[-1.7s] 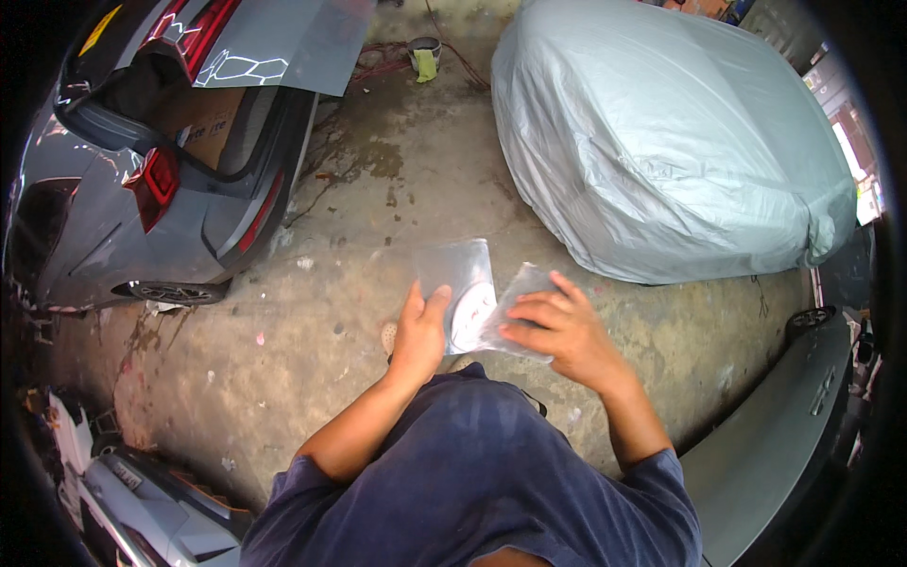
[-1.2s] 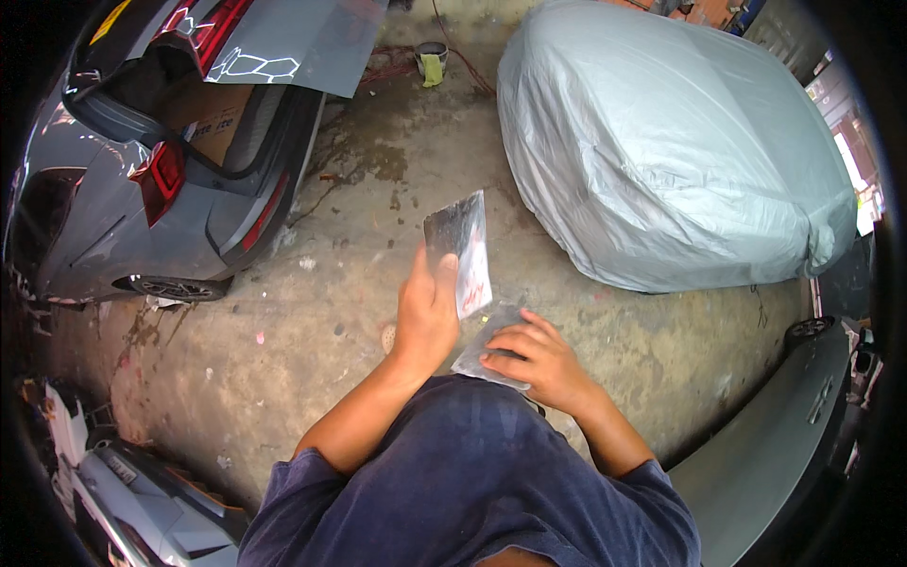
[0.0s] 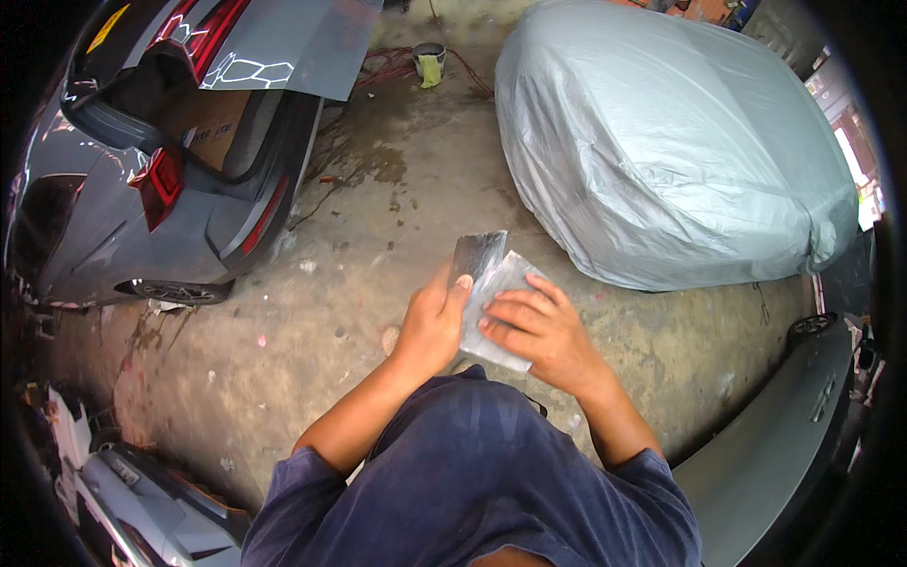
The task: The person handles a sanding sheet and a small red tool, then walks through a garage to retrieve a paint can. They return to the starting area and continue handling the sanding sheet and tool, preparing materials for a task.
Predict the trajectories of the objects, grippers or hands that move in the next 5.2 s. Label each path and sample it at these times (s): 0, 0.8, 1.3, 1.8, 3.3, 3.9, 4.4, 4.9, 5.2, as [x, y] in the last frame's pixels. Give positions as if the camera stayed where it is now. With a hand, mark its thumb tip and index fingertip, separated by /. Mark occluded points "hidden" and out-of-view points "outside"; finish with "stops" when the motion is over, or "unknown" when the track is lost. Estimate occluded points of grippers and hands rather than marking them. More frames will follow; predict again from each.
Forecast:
metal spreader with pink filler: [476, 269] [468, 295] [482, 292] [461, 245] [471, 244] [463, 297] [478, 302] [455, 250] [457, 275]
gray metal putty scraper: [506, 312] [546, 289] [550, 278] [501, 334] [496, 328] [542, 281] [534, 278] [479, 339] [506, 346]
left hand: [463, 279]/[469, 260] [447, 284]/[450, 272] [466, 285]/[472, 281] [452, 256]/[451, 239] [456, 257]/[454, 234] [437, 289]/[441, 275] [462, 294]/[471, 278] [440, 260]/[432, 222] [439, 269]/[445, 254]
right hand: [510, 342]/[489, 330] [548, 314]/[530, 290] [563, 304]/[539, 287] [516, 363]/[494, 351] [508, 357]/[489, 345] [553, 304]/[528, 282] [549, 304]/[522, 288] [498, 366]/[473, 354] [495, 380]/[490, 357]

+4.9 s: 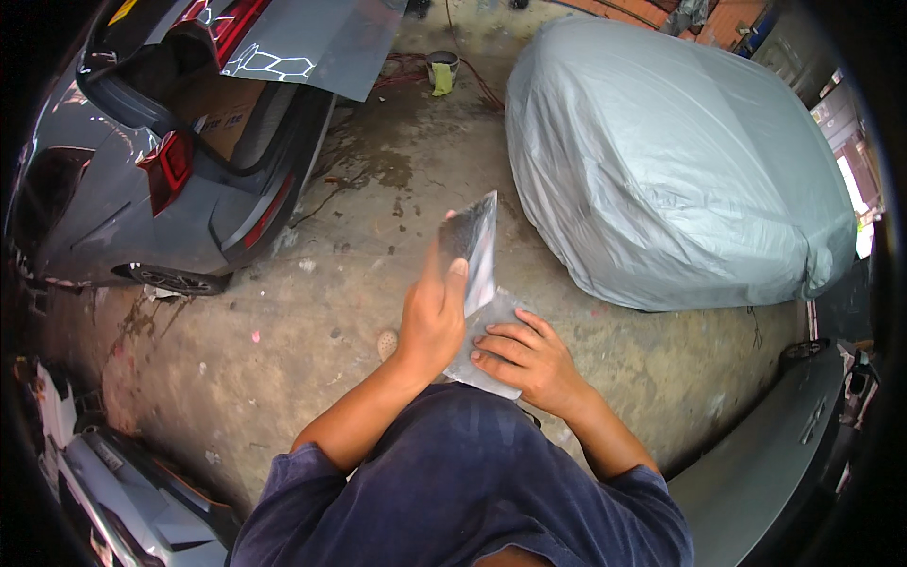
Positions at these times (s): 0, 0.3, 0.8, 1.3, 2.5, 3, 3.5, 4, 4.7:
metal spreader with pink filler: [472, 257] [470, 281] [470, 303] [451, 329] [494, 341] [516, 312] [491, 160] [472, 143] [434, 104]
gray metal putty scraper: [488, 344] [517, 352] [523, 316] [540, 297] [546, 328] [585, 318] [544, 175] [518, 115] [498, 112]
left hand: [457, 265]/[451, 227] [452, 274]/[458, 260] [444, 295]/[448, 282] [432, 314]/[444, 305] [488, 321]/[496, 316] [509, 300]/[510, 290] [472, 147]/[475, 149] [456, 130]/[461, 136] [423, 101]/[423, 103]
right hand: [504, 372]/[481, 359] [503, 385]/[502, 362] [529, 346]/[510, 314] [558, 283]/[559, 268] [557, 314]/[556, 303] [597, 310]/[594, 294] [534, 202]/[534, 152] [542, 140]/[510, 111] [504, 147]/[493, 104]

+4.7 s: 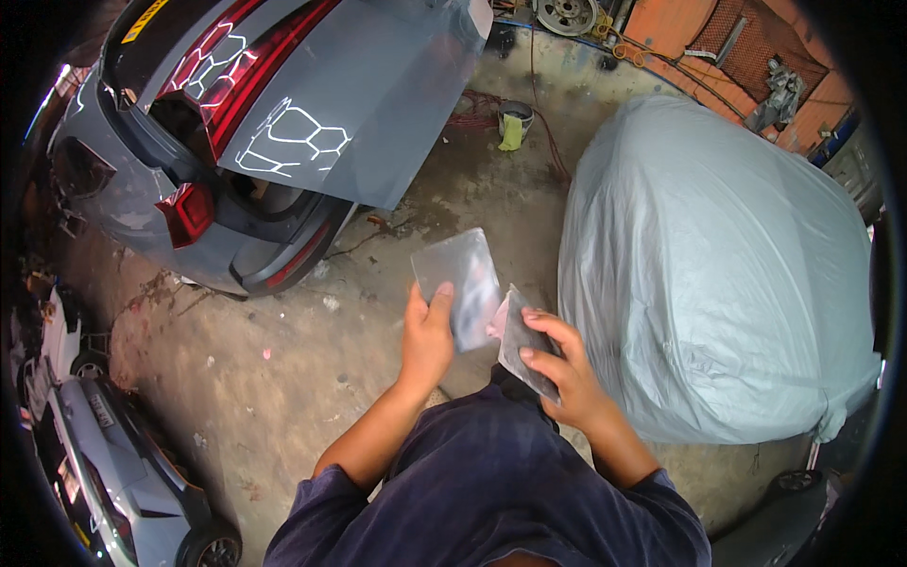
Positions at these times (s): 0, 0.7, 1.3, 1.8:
metal spreader with pink filler: [459, 288] [449, 322] [448, 288] [459, 343]
gray metal putty scraper: [527, 344] [509, 334] [490, 370] [535, 327]
left hand: [445, 287]/[448, 275] [434, 318]/[436, 299] [438, 297]/[433, 271] [437, 332]/[439, 319]
right hand: [522, 380]/[518, 354] [526, 365]/[491, 355] [512, 397]/[485, 386] [546, 351]/[521, 328]

